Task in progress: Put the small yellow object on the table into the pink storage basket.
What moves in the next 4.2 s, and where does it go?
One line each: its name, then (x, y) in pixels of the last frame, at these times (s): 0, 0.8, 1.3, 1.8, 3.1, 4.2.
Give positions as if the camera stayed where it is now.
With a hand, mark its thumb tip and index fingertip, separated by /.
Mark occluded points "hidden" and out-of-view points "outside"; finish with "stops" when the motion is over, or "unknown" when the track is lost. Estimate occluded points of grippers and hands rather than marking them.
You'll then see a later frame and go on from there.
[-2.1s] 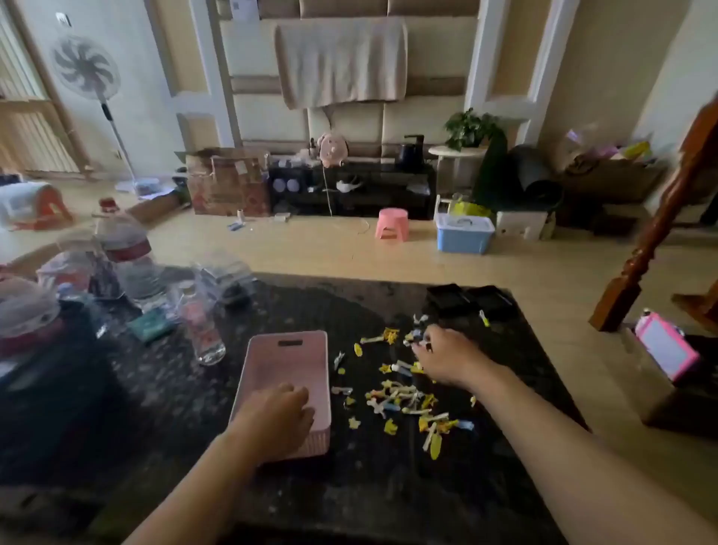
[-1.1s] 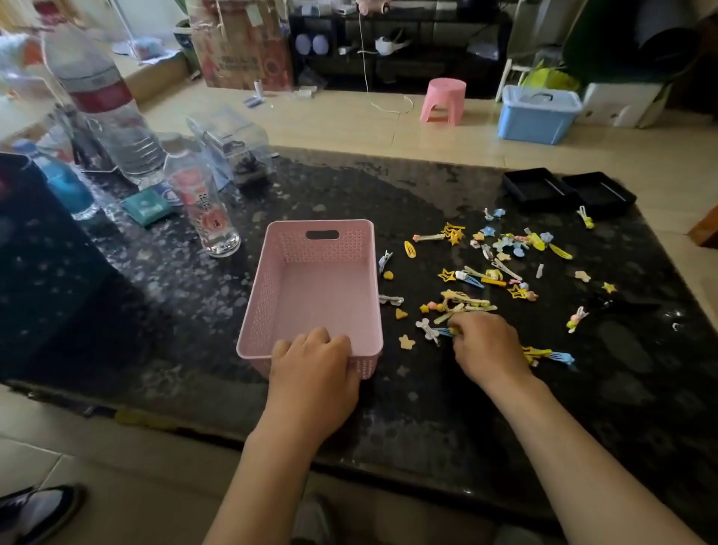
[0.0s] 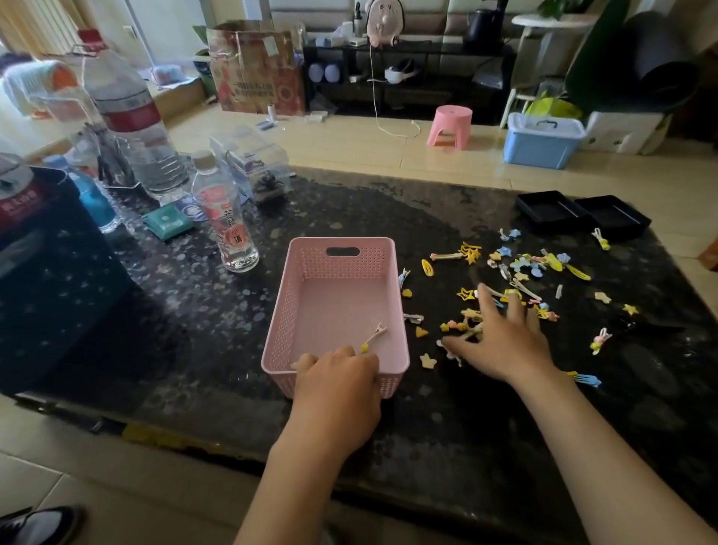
bunch of white and yellow hair clips: hidden (470, 283) (370, 318) (355, 327) stops
bunch of yellow hair clips: (462, 324) (462, 324) (462, 324) (462, 324) (455, 326) (359, 319)
right hand: (443, 338)/(484, 286) (461, 295)/(462, 277) (376, 319)/(377, 276) (460, 352)/(474, 309) (460, 340)/(472, 303) (399, 293)/(382, 256)

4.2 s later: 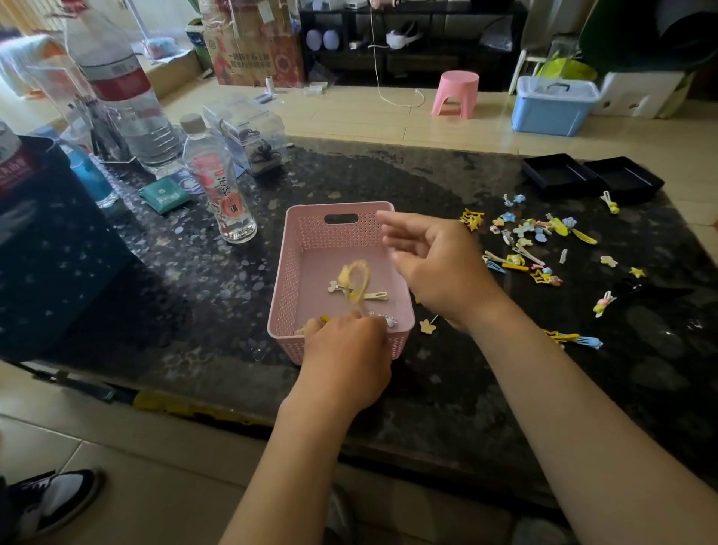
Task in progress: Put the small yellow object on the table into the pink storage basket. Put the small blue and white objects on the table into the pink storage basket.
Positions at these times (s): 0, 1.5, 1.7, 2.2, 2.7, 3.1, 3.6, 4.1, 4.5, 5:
pink storage basket: (341, 276) (341, 276) (341, 276) (340, 277) (341, 277) (341, 277) (341, 276) (340, 279) (351, 291) (351, 289)
bunch of yellow hair clips: (355, 281) (335, 314) (335, 314) (335, 314) (335, 314) (335, 314) (335, 314) hidden hidden hidden
blue hair clip with colored beads: hidden (407, 259) (365, 308) (365, 308) (365, 308) (365, 308) (365, 308) hidden hidden hidden
pale yellow star clip: (427, 326) (427, 326) (427, 326) (427, 326) (427, 326) (414, 299) (398, 265) hidden hidden hidden
bunch of yellow and blue hair clips: (574, 339) (574, 339) (574, 339) (574, 339) (574, 339) (574, 339) (574, 339) (545, 339) (527, 338) (509, 338)
left hand: (385, 332)/(382, 337) (388, 331)/(382, 337) (387, 332)/(383, 339) (388, 331)/(386, 338) (390, 329)/(387, 340) (389, 330)/(387, 338) (388, 331)/(385, 337) (387, 335)/(385, 338) (400, 349)/(396, 352) (400, 345)/(398, 349)
right hand: (395, 254)/(378, 216) (407, 251)/(401, 245) (402, 256)/(395, 236) (441, 326)/(446, 303) (445, 317)/(438, 305) (435, 323)/(435, 325) (405, 245)/(395, 243) (491, 339)/(543, 306) (495, 350)/(497, 332) (516, 296)/(503, 289)

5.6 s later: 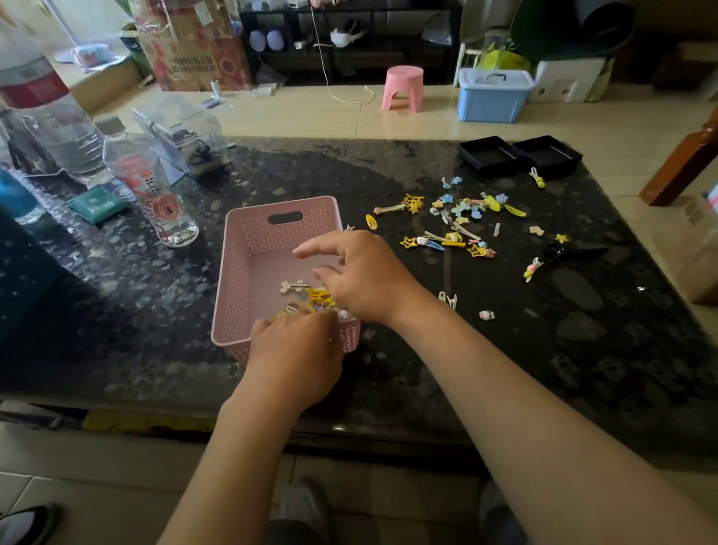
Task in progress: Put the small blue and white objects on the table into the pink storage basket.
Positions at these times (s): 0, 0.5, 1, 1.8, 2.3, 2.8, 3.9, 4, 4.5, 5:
pink storage basket: (280, 275) (286, 276) (285, 275) (286, 276) (286, 276) (287, 275) (286, 275) (282, 273) (265, 258) (263, 259)
white hair clip: (448, 300) (443, 296) (431, 264) hidden hidden hidden hidden hidden hidden hidden
yellow wedge-shaped clip: (484, 370) (484, 370) (484, 370) (484, 370) (484, 370) (484, 370) (337, 266) hidden hidden hidden
left hand: (340, 326)/(337, 328) (343, 328)/(340, 332) (342, 327)/(339, 333) (340, 329)/(337, 330) (337, 329)/(337, 328) (338, 328)/(338, 330) (345, 318)/(334, 332) (341, 317)/(331, 329) (316, 301)/(305, 317) (316, 301)/(307, 318)
right hand: (320, 270)/(295, 252) (440, 309)/(448, 290) (438, 268)/(429, 260) (417, 277)/(418, 230) (468, 334)/(456, 332) (486, 325)/(473, 330) (334, 249)/(322, 246) (328, 256)/(303, 254) (366, 299)/(348, 261) (370, 278)/(358, 277)

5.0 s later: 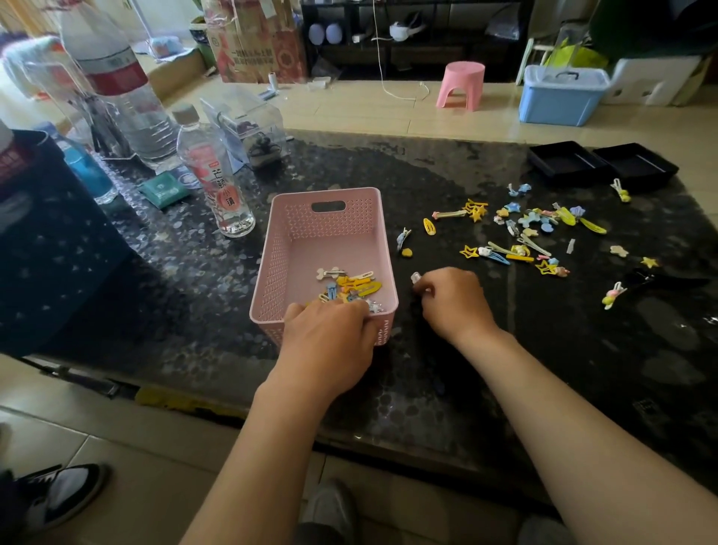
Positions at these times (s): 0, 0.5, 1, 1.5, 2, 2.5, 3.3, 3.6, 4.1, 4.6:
pink storage basket: (324, 261) (322, 262) (323, 260) (322, 256) (322, 253) (353, 257) (369, 259) (378, 258) (383, 257) (386, 255)
short whitish hair clip: (416, 279) (352, 241) hidden hidden hidden hidden hidden hidden hidden hidden
pale blue-gray hair clip: (403, 237) (403, 237) (403, 237) (397, 235) (424, 244) hidden hidden hidden hidden hidden
bunny hair clip with pink and yellow beads: (614, 294) (614, 294) (614, 294) (614, 294) (614, 294) (614, 294) (529, 241) (492, 218) hidden hidden
left hand: (375, 310)/(364, 326) (379, 306)/(361, 325) (379, 306)/(362, 326) (380, 298)/(361, 316) (378, 298)/(362, 318) (412, 303)/(398, 315) (422, 302)/(407, 325) (430, 303)/(417, 319) (436, 303)/(420, 318) (436, 298)/(423, 316)
right hand: (428, 288)/(415, 286) (365, 256)/(352, 252) (415, 256)/(412, 237) (395, 242)/(404, 245) (438, 254)/(434, 256) (410, 253)/(393, 235) (589, 299)/(581, 289) (502, 227)/(490, 221) (458, 237)/(467, 212) (541, 279)/(537, 259)

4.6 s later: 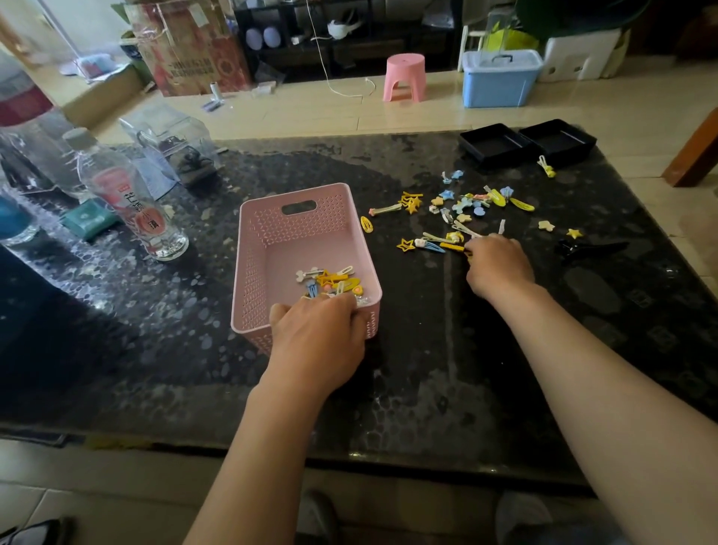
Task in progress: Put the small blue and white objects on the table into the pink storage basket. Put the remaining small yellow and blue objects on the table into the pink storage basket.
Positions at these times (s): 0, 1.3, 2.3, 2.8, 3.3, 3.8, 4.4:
pink storage basket: (304, 262) (304, 256) (306, 242) stops
light blue snap clip: (431, 246) hidden (417, 241) (350, 248) (277, 255) stops
cream and yellow hair clips: (451, 242) (451, 242) (451, 242) (451, 242) (416, 264) (395, 223) hidden
left hand: (360, 298)/(351, 318) (359, 297)/(348, 315) (357, 280)/(347, 298) stops
right hand: (474, 263)/(470, 243) (407, 238)/(416, 213) (410, 225)/(405, 219) (351, 210)/(325, 194) (421, 278)/(411, 245) (403, 236)/(404, 235) (384, 207)/(386, 194)

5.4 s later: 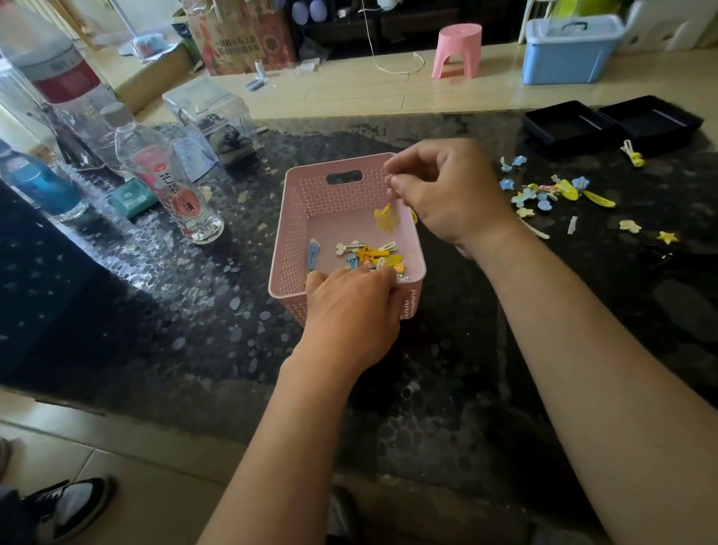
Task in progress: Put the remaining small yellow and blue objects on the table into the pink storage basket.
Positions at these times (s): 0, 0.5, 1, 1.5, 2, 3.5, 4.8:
pink storage basket: (347, 231) (339, 213) (338, 209) (338, 211) (348, 209) (355, 208) (390, 207)
yellow oval snap clip: (413, 215) (413, 215) (398, 218) (380, 222) (359, 226) hidden hidden
long cream clip with pink tip: (429, 199) (429, 199) (422, 204) (416, 210) (369, 219) (414, 237) (414, 237)
cluster of yellow star clips: (463, 189) (463, 189) (463, 189) (463, 189) (463, 189) (394, 160) (366, 224)
long cream snap clip: (535, 229) (535, 229) (535, 229) (535, 229) (535, 229) hidden (522, 222)
left hand: (402, 282)/(387, 296) (390, 261)/(379, 275) (389, 254)/(379, 270) (389, 254)/(378, 272) (403, 254)/(391, 268) (412, 254)/(403, 262) (442, 256)/(431, 267)
right hand: (396, 176)/(386, 169) (400, 226)/(427, 187) (416, 212)/(418, 210) (426, 209)/(432, 206) (365, 192)/(373, 193) (394, 151)/(385, 148) (516, 213)/(519, 205)

